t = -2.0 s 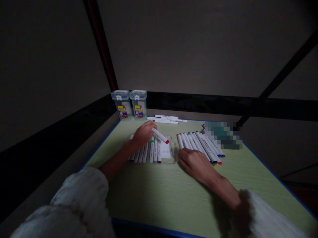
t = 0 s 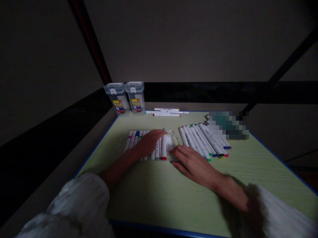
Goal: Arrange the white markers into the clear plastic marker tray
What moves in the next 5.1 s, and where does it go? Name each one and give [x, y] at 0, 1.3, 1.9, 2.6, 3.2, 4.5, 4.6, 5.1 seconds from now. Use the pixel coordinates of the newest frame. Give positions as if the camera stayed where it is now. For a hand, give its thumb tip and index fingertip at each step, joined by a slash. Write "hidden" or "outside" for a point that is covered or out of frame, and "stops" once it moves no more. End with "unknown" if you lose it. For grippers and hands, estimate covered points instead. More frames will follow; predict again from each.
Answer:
white marker with red cap: [164, 146] [164, 146] [165, 144] [169, 142] [185, 129] [194, 138] [194, 138] hidden
right hand: [174, 163]/[169, 156] [172, 165]/[166, 155] [169, 165]/[163, 154] [170, 160]/[167, 159] [182, 148]/[179, 145] [191, 150]/[196, 157] [191, 150]/[196, 157] [182, 154]/[186, 160]

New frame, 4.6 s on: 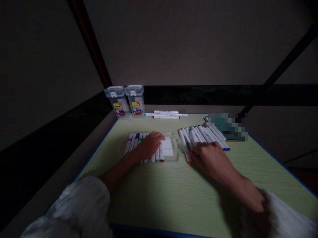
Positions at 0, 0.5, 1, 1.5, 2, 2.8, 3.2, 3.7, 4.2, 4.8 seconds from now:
left hand: [161, 143]/[166, 142] [161, 143]/[166, 141] [158, 141]/[161, 131] [158, 138]/[161, 128] [158, 123]/[158, 114] [160, 124]/[159, 114] [160, 124]/[158, 115] [161, 123]/[159, 116] [160, 124]/[160, 122] [159, 124]/[159, 122]
right hand: [191, 152]/[197, 159] [183, 156]/[186, 162] [173, 167]/[172, 166] [174, 168]/[175, 168] [175, 168]/[176, 168] stops

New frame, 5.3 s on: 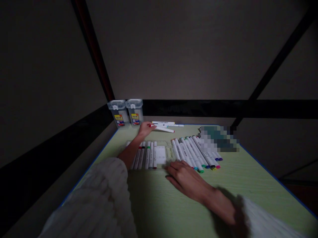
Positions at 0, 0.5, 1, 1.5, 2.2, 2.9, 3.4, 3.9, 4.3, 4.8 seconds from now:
white marker with two red ends: [162, 129] [159, 133] [153, 141] [155, 152] [155, 154] [156, 154] [156, 154] [156, 154] [156, 153] [158, 150]
left hand: [156, 127]/[155, 127] [146, 128]/[146, 127] [147, 130]/[145, 127] [156, 138]/[156, 136] [159, 140]/[158, 140] [160, 141]/[159, 140] [160, 141]/[158, 140] [160, 141]/[158, 140] [158, 140]/[158, 139] [158, 135]/[158, 134]
right hand: [168, 177]/[168, 176] [167, 177]/[167, 176] [164, 177]/[163, 174] [163, 176]/[162, 175] [161, 178]/[153, 164] [161, 177]/[153, 166] [160, 177]/[153, 166] [160, 178]/[150, 168] [161, 179]/[152, 169] [161, 177]/[153, 166]

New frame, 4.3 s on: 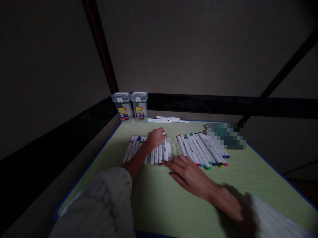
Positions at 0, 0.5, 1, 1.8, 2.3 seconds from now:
white marker with two red ends: [165, 149] [167, 146] [169, 156] [172, 153] [190, 139]
left hand: [165, 135]/[166, 135] [166, 130]/[167, 129] [179, 140]/[180, 138] [185, 148]/[188, 149] [172, 136]/[173, 137]
right hand: [172, 174]/[163, 165] [173, 173]/[164, 162] [177, 168]/[169, 158] [180, 160]/[181, 157] [191, 148]/[196, 154]

